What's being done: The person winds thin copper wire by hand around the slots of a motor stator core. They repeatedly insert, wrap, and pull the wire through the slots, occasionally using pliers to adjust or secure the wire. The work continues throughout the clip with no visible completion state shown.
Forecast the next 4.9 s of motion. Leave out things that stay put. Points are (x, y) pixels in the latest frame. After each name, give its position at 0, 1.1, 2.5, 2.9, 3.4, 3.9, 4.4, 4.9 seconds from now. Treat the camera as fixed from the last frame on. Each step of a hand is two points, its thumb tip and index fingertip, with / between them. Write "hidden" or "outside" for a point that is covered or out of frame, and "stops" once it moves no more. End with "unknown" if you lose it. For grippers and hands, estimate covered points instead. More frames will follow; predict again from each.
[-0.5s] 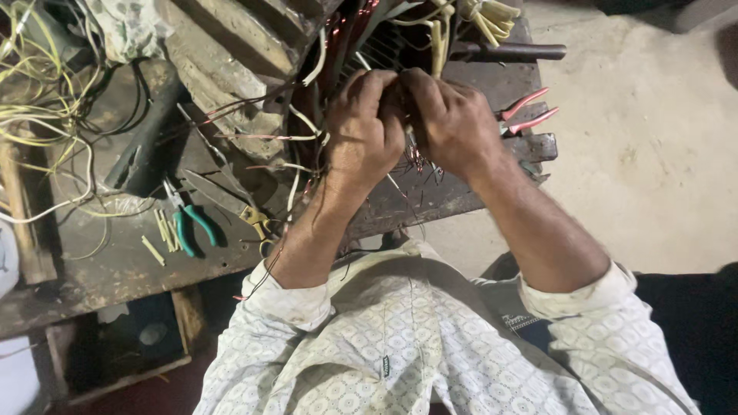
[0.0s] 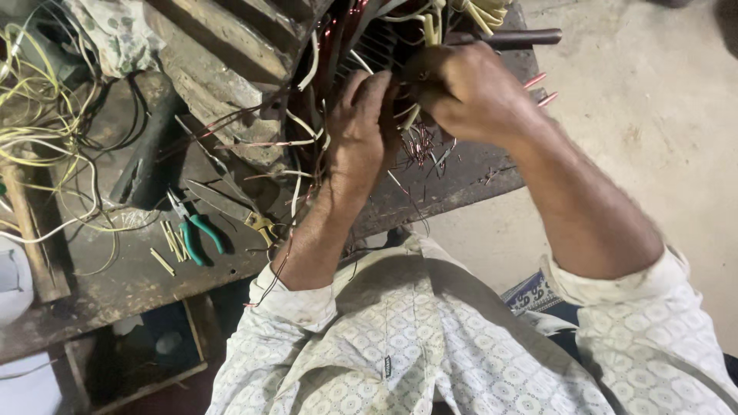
white-sleeved copper lead wire: (362, 62) (382, 86) (333, 62) (312, 95) (332, 108) stops
white-sleeved copper lead wire: (395, 180) (395, 180) (395, 180) (395, 180) (395, 180) (386, 143) (377, 106) (368, 70)
left hand: (367, 91)/(381, 72) (362, 89)/(370, 79) (349, 91)/(333, 81) (275, 136)/(281, 95) (330, 113)/(313, 100) (389, 90)/(380, 76) (376, 131)/(368, 115) (394, 73)/(406, 65)
right hand: (431, 87)/(418, 70) (427, 114)/(423, 127) (436, 103)/(435, 93) (429, 114)/(422, 108) (434, 112)/(423, 110) (441, 120)/(435, 117) (449, 125)/(444, 124) (469, 133)/(462, 131)

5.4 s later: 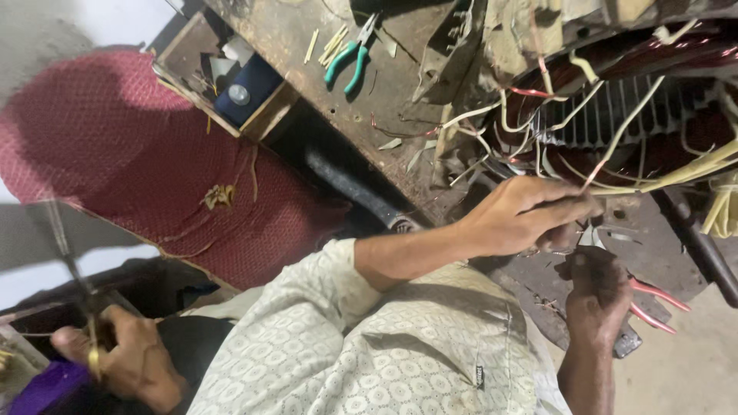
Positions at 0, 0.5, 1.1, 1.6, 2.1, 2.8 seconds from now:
white-sleeved copper lead wire: (611, 150) (620, 148) (648, 140) (651, 148) (668, 120) (640, 126)
left hand: (577, 209)/(598, 208) (566, 172)/(590, 142) (601, 124)/(646, 122) (618, 127)/(648, 126) (668, 113)/(693, 103) (629, 125)/(646, 113)
right hand: (579, 260)/(579, 252) (611, 244)/(611, 236) (626, 152)/(620, 154) (730, 180)/outside (688, 191)/(696, 190) (702, 212)/(681, 215)

